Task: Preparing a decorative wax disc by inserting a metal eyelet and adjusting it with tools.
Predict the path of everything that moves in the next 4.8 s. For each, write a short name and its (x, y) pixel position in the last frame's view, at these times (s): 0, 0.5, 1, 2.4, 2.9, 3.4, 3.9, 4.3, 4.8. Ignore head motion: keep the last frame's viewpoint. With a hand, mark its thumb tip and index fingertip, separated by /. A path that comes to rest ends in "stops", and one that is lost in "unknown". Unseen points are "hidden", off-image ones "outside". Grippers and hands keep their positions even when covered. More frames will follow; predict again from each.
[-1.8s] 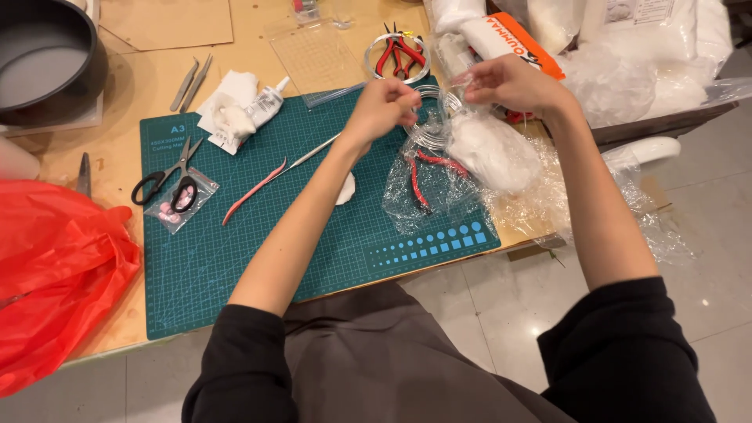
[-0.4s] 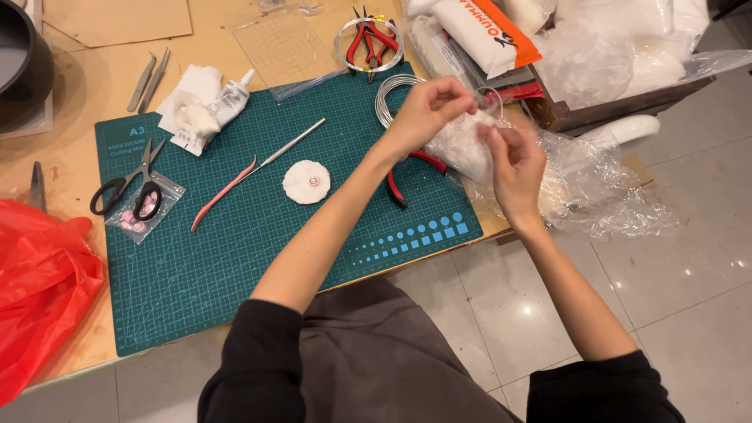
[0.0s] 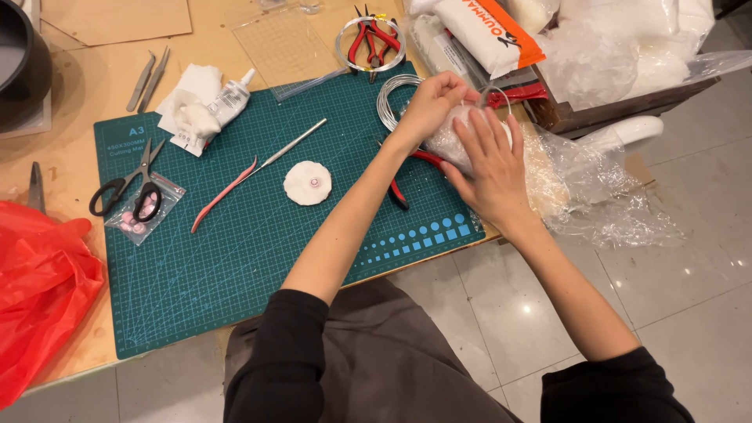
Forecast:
white clay disc with pink eyelet: (308, 183) (308, 183) (308, 183) (308, 183) (308, 183) (308, 183) (293, 173) (298, 112) (279, 121)
white clay lump in plastic wrap: (463, 137) (461, 134) (487, 109) (516, 148) (510, 148) (504, 151) stops
small pinch of white clay: hidden hidden hidden hidden (339, 100) (264, 117) (264, 117) (225, 102) (261, 115)
left hand: (465, 86)/(469, 92) (446, 91)/(442, 94) (485, 79)/(479, 82) (460, 91)/(456, 92) (330, 93)/(334, 77) (251, 115)/(257, 105) (260, 121)/(270, 115) (227, 103)/(236, 106) (258, 116)/(254, 111)
right hand: (446, 165)/(457, 120) (448, 156)/(476, 114) (475, 137)/(511, 102) (558, 140)/(565, 145) (560, 135)/(544, 115) (371, 192)/(359, 165) (288, 196)/(284, 143) (288, 121)/(280, 99) (289, 93)/(258, 103)

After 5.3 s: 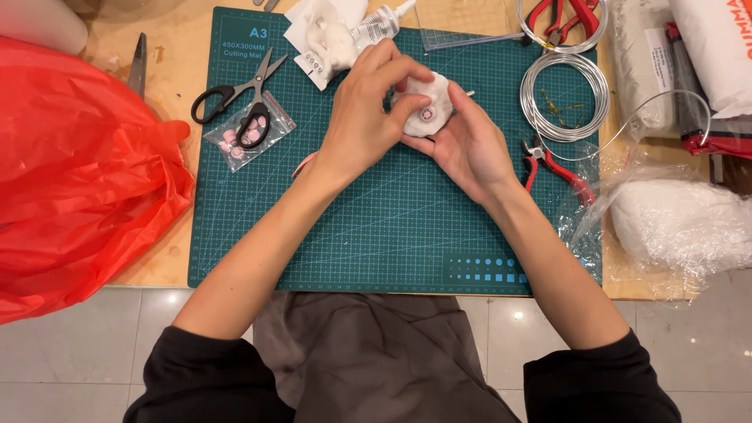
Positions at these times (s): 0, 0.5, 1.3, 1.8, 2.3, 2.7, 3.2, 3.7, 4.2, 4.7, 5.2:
white clay disc with pink eyelet: (425, 105) (433, 103) (442, 94) (441, 97) (441, 92) (439, 95) (438, 93) (434, 98) (436, 100) (439, 104) (443, 98)
left hand: (423, 101)/(422, 86) (424, 109)/(433, 96) (430, 107)/(439, 82) (434, 104)/(427, 97) (433, 112)/(430, 105) (437, 118)/(433, 109) (431, 108)/(427, 99) (431, 103)/(426, 92) (426, 114)/(440, 93) (434, 121)/(442, 102) (436, 118)/(447, 94)
right hand: (458, 86)/(417, 79) (448, 95)/(423, 78) (462, 95)/(441, 73) (457, 97)/(440, 77) (464, 93)/(441, 72) (462, 95)/(441, 73) (436, 122)/(453, 53) (437, 119)/(449, 57) (452, 119)/(450, 55) (460, 103)/(449, 64) (461, 101)/(456, 57)

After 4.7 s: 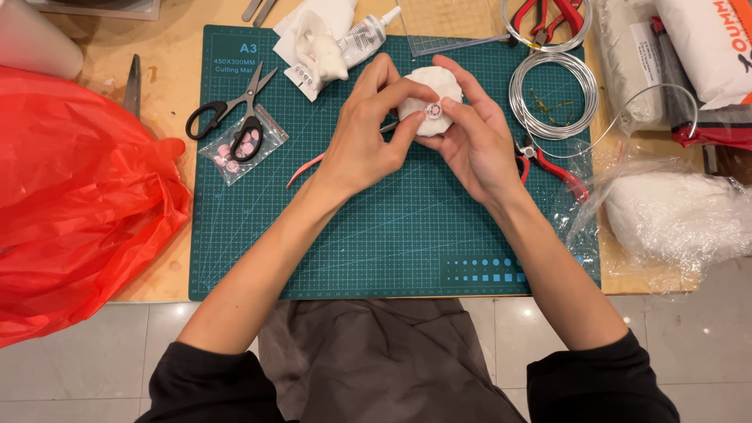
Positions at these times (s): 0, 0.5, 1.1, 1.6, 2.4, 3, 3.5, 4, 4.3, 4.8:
right hand: (450, 99)/(437, 59) (450, 97)/(444, 52) (440, 106)/(442, 50) (438, 107)/(437, 54) (429, 117)/(422, 65) (439, 109)/(422, 71) (448, 101)/(433, 64) (451, 99)/(437, 63) (457, 97)/(441, 59) (454, 97)/(443, 59)

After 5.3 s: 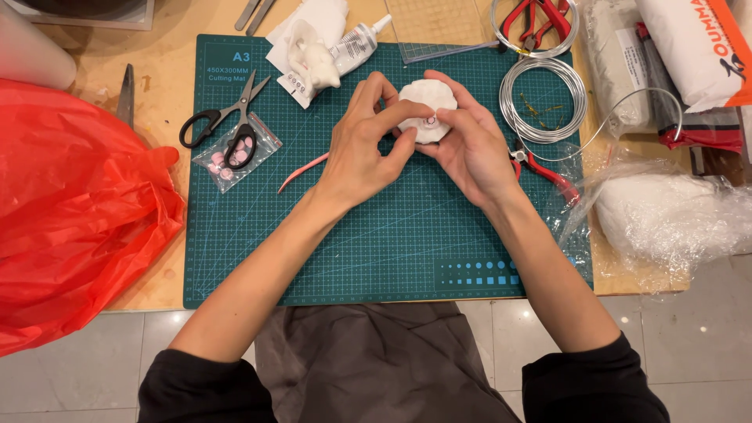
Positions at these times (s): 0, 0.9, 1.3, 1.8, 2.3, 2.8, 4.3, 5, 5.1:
white clay disc with pink eyelet: (427, 110) (432, 100) (432, 103) (435, 98) (437, 98) (430, 102) (426, 114) stops
pink curved sculpting tool: (317, 160) (317, 160) (317, 160) (317, 160) (317, 160) (317, 160) (317, 160) (349, 144) (365, 150)
left hand: (413, 133)/(426, 113) (414, 127)/(429, 110) (418, 128)/(429, 100) (427, 134)/(437, 105) (421, 130)/(439, 107) (424, 135)/(436, 109) (337, 71)/(333, 56) (334, 144)/(337, 136) (361, 149)/(362, 142)
right hand: (442, 109)/(426, 72) (453, 100)/(442, 60) (449, 103)/(441, 62) (449, 101)/(447, 59) (452, 100)/(448, 58) (444, 106)/(440, 63) (447, 106)/(429, 70) stops

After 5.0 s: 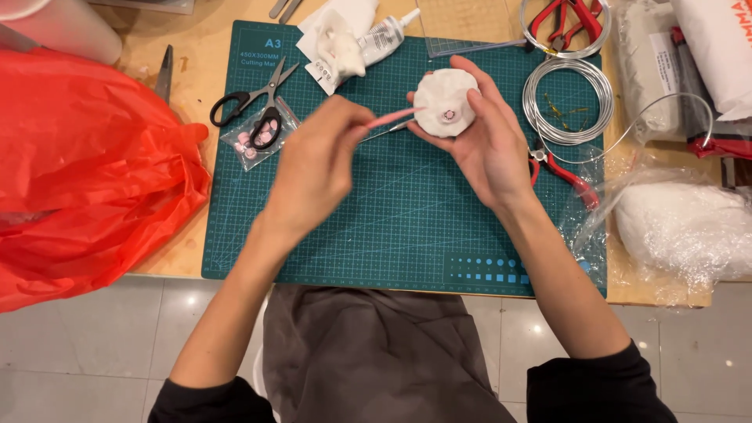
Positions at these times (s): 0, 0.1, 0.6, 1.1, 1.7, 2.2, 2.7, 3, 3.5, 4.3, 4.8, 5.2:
white clay disc with pink eyelet: (445, 102) (445, 104) (442, 102) (445, 102) (444, 104) (443, 105) (441, 108) (440, 109) (438, 111) (434, 112) (435, 110) (441, 109)
pink curved sculpting tool: (376, 122) (391, 128) (392, 129) (395, 128) (395, 127) (396, 128) (396, 131) (396, 131) (394, 135) (393, 131) stops
left hand: (360, 129)/(363, 122) (385, 135)/(386, 128) (398, 135)/(391, 132) (400, 134)/(393, 130) (401, 131)/(394, 128) (403, 133)/(396, 131) (403, 135)/(397, 130) (403, 136)/(399, 131) (403, 137)/(399, 133) (402, 136)/(395, 133) (398, 133)/(390, 133) (396, 133)/(388, 133)
right hand: (473, 92)/(452, 57) (472, 94)/(454, 58) (466, 97)/(451, 57) (463, 104)/(458, 61) (464, 104)/(459, 66) (464, 103)/(457, 66) (466, 102)/(453, 66) (466, 101)/(448, 65) (462, 101)/(443, 69) (455, 105)/(438, 70) (447, 109)/(442, 69) (454, 105)/(446, 69)

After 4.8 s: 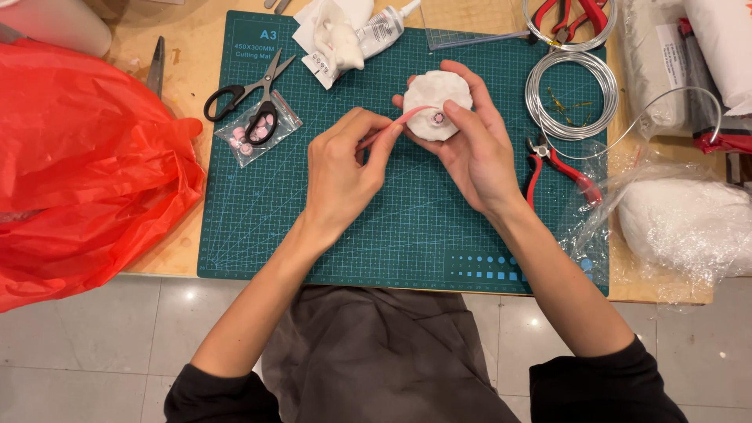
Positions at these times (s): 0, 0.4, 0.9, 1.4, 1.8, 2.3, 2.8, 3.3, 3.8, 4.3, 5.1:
white clay disc with pink eyelet: (437, 105) (443, 103) (455, 99) (462, 98) (464, 94) (464, 91) (463, 93) (462, 96) (467, 90) (471, 90) (458, 96)
pink curved sculpting tool: (390, 126) (390, 125) (367, 170) (322, 161) (322, 161) (322, 161) (322, 161) (322, 161) (370, 157) (375, 162) (375, 162)
silver needle tool: hidden hidden (406, 123) (406, 123) (406, 123) (406, 123) (406, 123) (406, 123) (406, 123) (424, 118) (407, 68)
left hand: (398, 128)/(390, 128) (396, 128)/(388, 128) (383, 173)/(381, 155) (439, 92)/(454, 74) (445, 115)/(462, 91) (447, 122)/(465, 89) (450, 112)/(453, 94) (440, 102)/(437, 89) (376, 158)/(369, 154) (418, 129)/(407, 113) (403, 54)/(412, 59)
right hand: (450, 104)/(444, 61) (456, 99)/(449, 61) (472, 94)/(465, 54) (469, 109)/(470, 51) (473, 105)/(472, 49) (472, 115)/(473, 47) (469, 109)/(473, 46) (469, 110)/(474, 47) (489, 96)/(483, 42) (509, 86)/(488, 43) (497, 88)/(471, 51)

